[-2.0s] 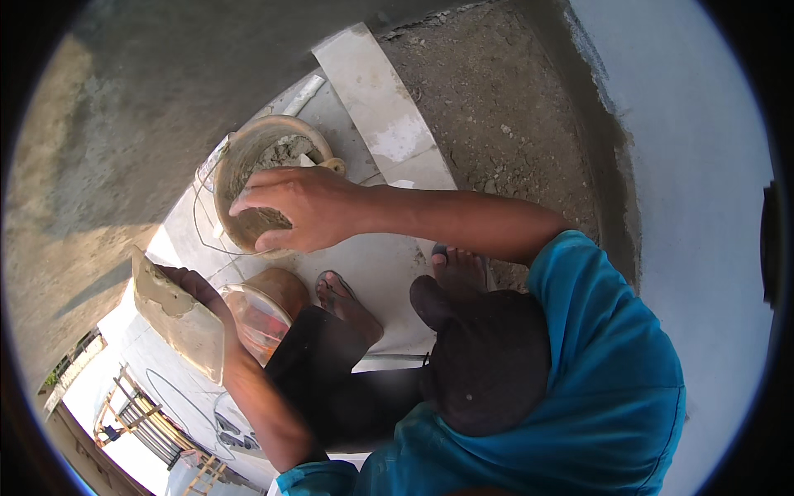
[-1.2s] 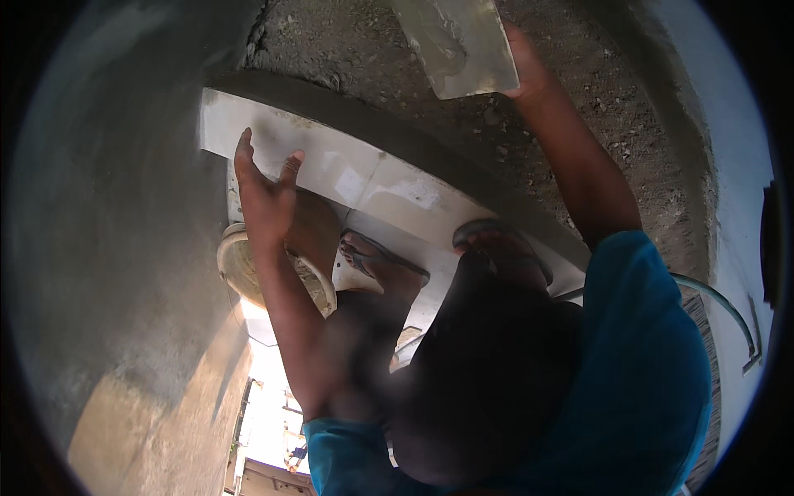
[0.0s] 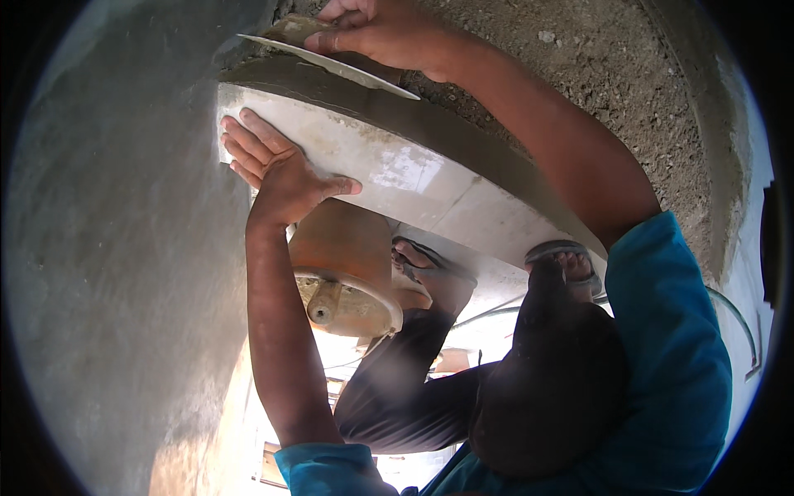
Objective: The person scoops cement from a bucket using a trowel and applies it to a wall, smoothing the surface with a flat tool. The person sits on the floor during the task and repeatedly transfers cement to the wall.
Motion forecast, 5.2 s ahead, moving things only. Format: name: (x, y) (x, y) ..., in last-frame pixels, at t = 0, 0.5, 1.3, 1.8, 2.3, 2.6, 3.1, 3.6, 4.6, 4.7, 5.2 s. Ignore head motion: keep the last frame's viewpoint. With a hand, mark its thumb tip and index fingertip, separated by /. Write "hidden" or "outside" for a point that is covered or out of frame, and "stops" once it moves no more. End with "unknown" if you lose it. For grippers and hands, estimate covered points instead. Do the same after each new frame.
flat rectangular plastering float: (326, 62) (339, 80) (321, 56) (295, 74) (332, 52) (336, 53) (291, 74) (427, 90) (422, 93) (417, 101) (411, 75)
right hand: (312, 50)/(323, 37) (319, 73)/(335, 51) (308, 38)/(319, 36) (278, 57)/(292, 44) (316, 26)/(323, 31) (325, 35)/(332, 36) (274, 50)/(287, 46) (413, 75)/(416, 63) (413, 76)/(416, 64) (408, 85)/(413, 71) (396, 57)/(399, 49)

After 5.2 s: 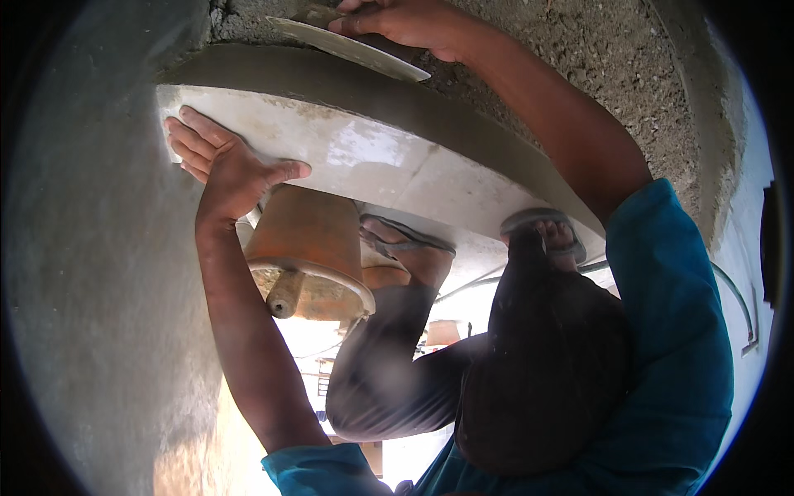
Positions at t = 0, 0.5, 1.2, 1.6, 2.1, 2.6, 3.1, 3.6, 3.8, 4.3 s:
flat rectangular plastering float: (349, 48) (329, 56) (451, 76) (452, 119) (461, 92) (451, 135) (442, 129) (476, 98) (462, 107) (461, 142)
right hand: (328, 32)/(336, 24) (316, 36)/(325, 25) (443, 60)/(432, 50) (443, 112)/(440, 90) (451, 86)/(448, 68) (443, 128)/(439, 102) (438, 126)/(437, 99) (467, 90)/(464, 74) (453, 99)/(451, 82) (453, 124)/(448, 103)

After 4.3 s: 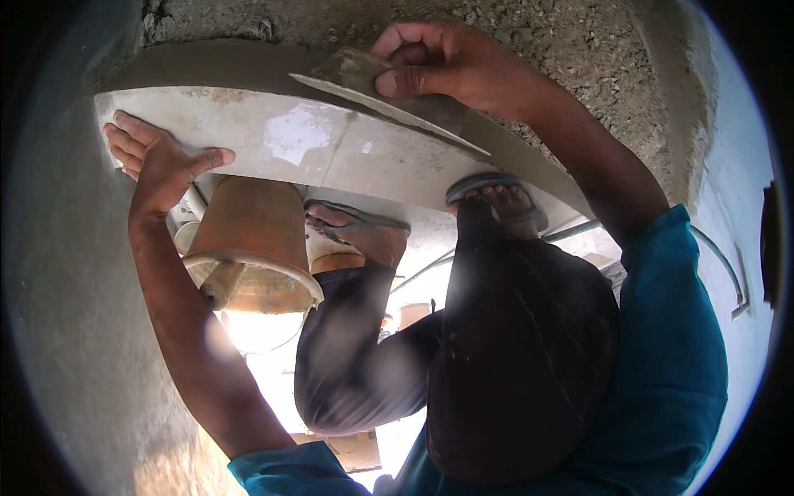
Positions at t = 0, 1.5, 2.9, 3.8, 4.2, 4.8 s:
flat rectangular plastering float: (388, 107) (414, 59) (468, 115) (420, 90) (434, 145) (501, 136)
left hand: (227, 153)/(122, 120) (227, 152)/(122, 117) (215, 149)/(118, 121) (215, 146)/(119, 118) (216, 144)/(119, 117) (195, 143)/(122, 123)
right hand: (376, 87)/(374, 69) (408, 44)/(397, 36) (462, 109)/(452, 91) (415, 78)/(411, 68) (435, 134)/(421, 105) (499, 132)/(491, 115)

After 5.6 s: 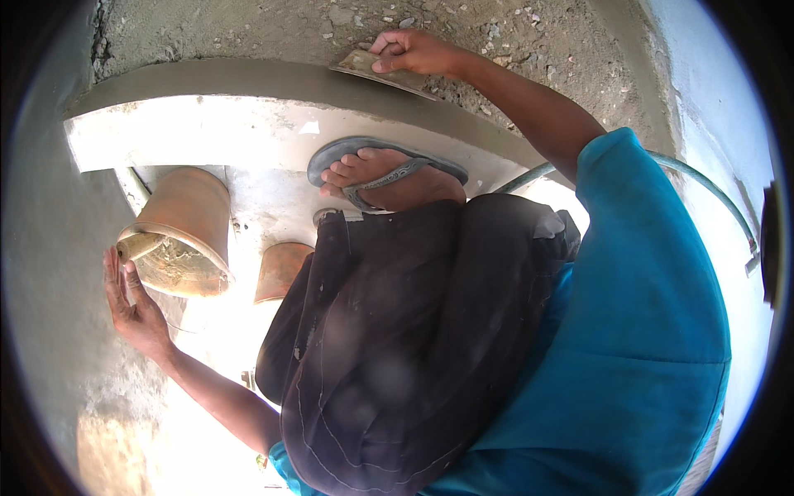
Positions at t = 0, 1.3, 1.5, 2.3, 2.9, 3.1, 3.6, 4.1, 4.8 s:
flat rectangular plastering float: (385, 74) (507, 126) (516, 138) (377, 85) (245, 59) (201, 62) (96, 104) (98, 329) (167, 403)
left hand: (124, 264)/(106, 252) (126, 312)/(122, 302) (131, 315)/(127, 306) (152, 340)/(147, 330) (176, 359)/(170, 350) (181, 362)/(176, 355) (174, 369)/(170, 358) (138, 351)/(117, 329) (194, 414)/(173, 399)
right hand: (371, 70)/(370, 60) (496, 109)/(504, 109) (497, 119)/(505, 122) (353, 69)/(369, 67) (226, 47)/(229, 49) (180, 52)/(182, 56) (79, 101)/(80, 101) (114, 348)/(80, 309) unknown

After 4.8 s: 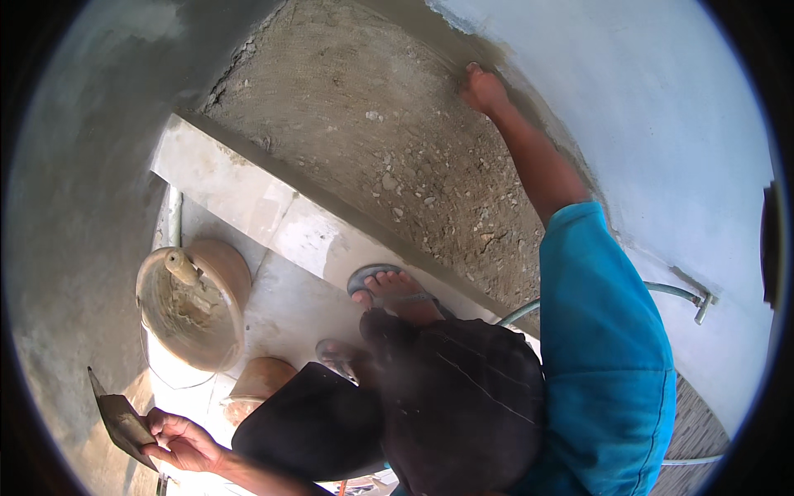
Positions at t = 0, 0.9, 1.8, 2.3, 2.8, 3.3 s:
flat rectangular plastering float: (122, 422) (143, 450) (139, 394) (160, 434) (158, 439) (133, 395)
wooden-handled scooping trowel: (189, 275) (189, 275) (168, 306) (199, 299) (196, 317) (81, 370)
left hand: (150, 451)/(130, 424) (134, 453)/(120, 440) (129, 403)/(116, 401) (143, 446)/(130, 442) (147, 456)/(135, 448) (134, 412)/(120, 399)
right hand: (460, 86)/(465, 69) (284, 141)/(278, 119) (186, 297)/(174, 279) (215, 301)/(215, 286) (191, 297)/(201, 281) (131, 374)/(107, 369)

